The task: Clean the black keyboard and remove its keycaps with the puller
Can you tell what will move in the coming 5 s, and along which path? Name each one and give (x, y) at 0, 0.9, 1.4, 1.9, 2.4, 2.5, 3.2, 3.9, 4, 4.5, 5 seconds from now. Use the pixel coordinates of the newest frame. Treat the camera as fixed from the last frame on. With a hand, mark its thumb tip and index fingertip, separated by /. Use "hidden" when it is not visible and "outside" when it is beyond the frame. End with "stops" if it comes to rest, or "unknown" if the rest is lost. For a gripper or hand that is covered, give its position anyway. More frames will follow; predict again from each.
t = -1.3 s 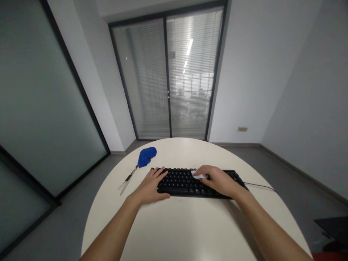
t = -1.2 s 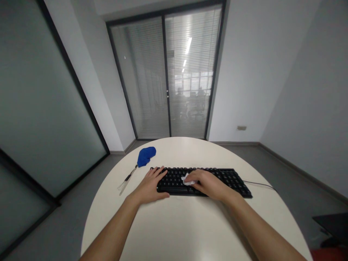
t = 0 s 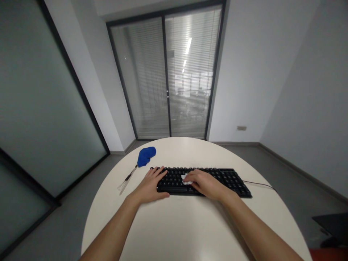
small white cleaning wipe: (186, 180) (209, 172) (195, 175) (189, 175) (202, 176) (206, 175) (194, 171) (178, 172) (179, 172) (187, 172) (196, 173)
right hand: (193, 183)/(183, 183) (211, 176)/(205, 175) (198, 177)/(190, 175) (195, 179)/(186, 176) (208, 178)/(202, 177) (209, 176)/(204, 174) (198, 172)/(193, 170) (185, 175)/(175, 174) (185, 175)/(175, 175) (193, 174)/(184, 174) (199, 175)/(193, 173)

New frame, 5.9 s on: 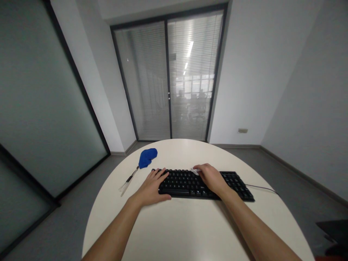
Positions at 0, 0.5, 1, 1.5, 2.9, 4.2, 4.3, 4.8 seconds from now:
black keyboard: (198, 184) (198, 185) (198, 185) (198, 184) (193, 182) stops
small white cleaning wipe: (195, 171) (207, 170) (206, 173) (204, 178) (200, 189) (204, 175) (204, 176) (207, 169)
right hand: (200, 171)/(194, 169) (211, 171)/(205, 167) (209, 173)/(202, 172) (207, 180)/(198, 178) (208, 193)/(197, 195) (211, 180)/(201, 178) (212, 180)/(202, 178) (210, 171)/(204, 168)

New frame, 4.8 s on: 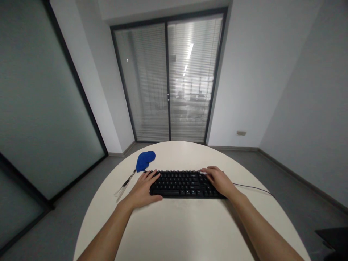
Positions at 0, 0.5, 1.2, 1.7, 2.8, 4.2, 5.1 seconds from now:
small white cleaning wipe: (203, 173) (203, 170) (204, 171) (206, 171) (210, 180) (214, 180) (209, 176)
left hand: (161, 198)/(160, 174) (162, 194)/(161, 171) (162, 192)/(162, 170) (162, 191)/(163, 169) (162, 196)/(161, 173) stops
right hand: (207, 174)/(200, 171) (208, 174)/(200, 170) (212, 177)/(201, 172) (213, 176)/(204, 173) (218, 185)/(207, 185) (218, 180)/(213, 179) (216, 192)/(207, 172)

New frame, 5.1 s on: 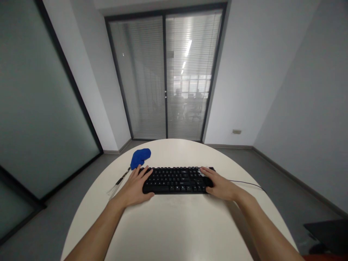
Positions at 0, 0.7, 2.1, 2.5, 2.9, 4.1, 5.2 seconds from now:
small white cleaning wipe: (202, 173) (206, 185) (214, 184) (211, 174) (216, 186) (217, 179) (215, 182)
right hand: (209, 188)/(201, 168) (212, 187)/(205, 186) (215, 182)/(213, 183) (213, 176)/(209, 175) (223, 190)/(216, 190) (223, 183)/(215, 180) (219, 185)/(214, 182)

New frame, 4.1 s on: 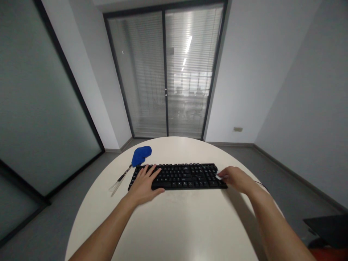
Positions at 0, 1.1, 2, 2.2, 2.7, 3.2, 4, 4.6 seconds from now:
small white cleaning wipe: (219, 176) (217, 180) (217, 178) (220, 181) (222, 176) (221, 172) (205, 165) (202, 164)
right hand: (226, 180)/(218, 177) (222, 182)/(216, 179) (222, 180)/(216, 178) (226, 182)/(219, 180) (226, 178)/(222, 174) (222, 171)/(220, 170) (207, 167)/(202, 165) (204, 166)/(200, 164)

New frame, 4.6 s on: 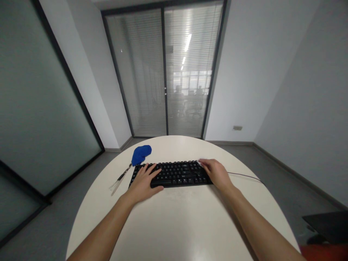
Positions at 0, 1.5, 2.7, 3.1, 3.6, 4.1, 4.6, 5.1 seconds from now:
small white cleaning wipe: (201, 162) (198, 161) (201, 165) (197, 166) (199, 169) (205, 176) (204, 179) (204, 186)
right hand: (202, 164)/(198, 162) (203, 165)/(198, 163) (205, 167)/(199, 165) (201, 167)/(193, 167) (203, 171)/(197, 171) (206, 179)/(199, 179) (208, 182)/(200, 182) (207, 190)/(200, 189)

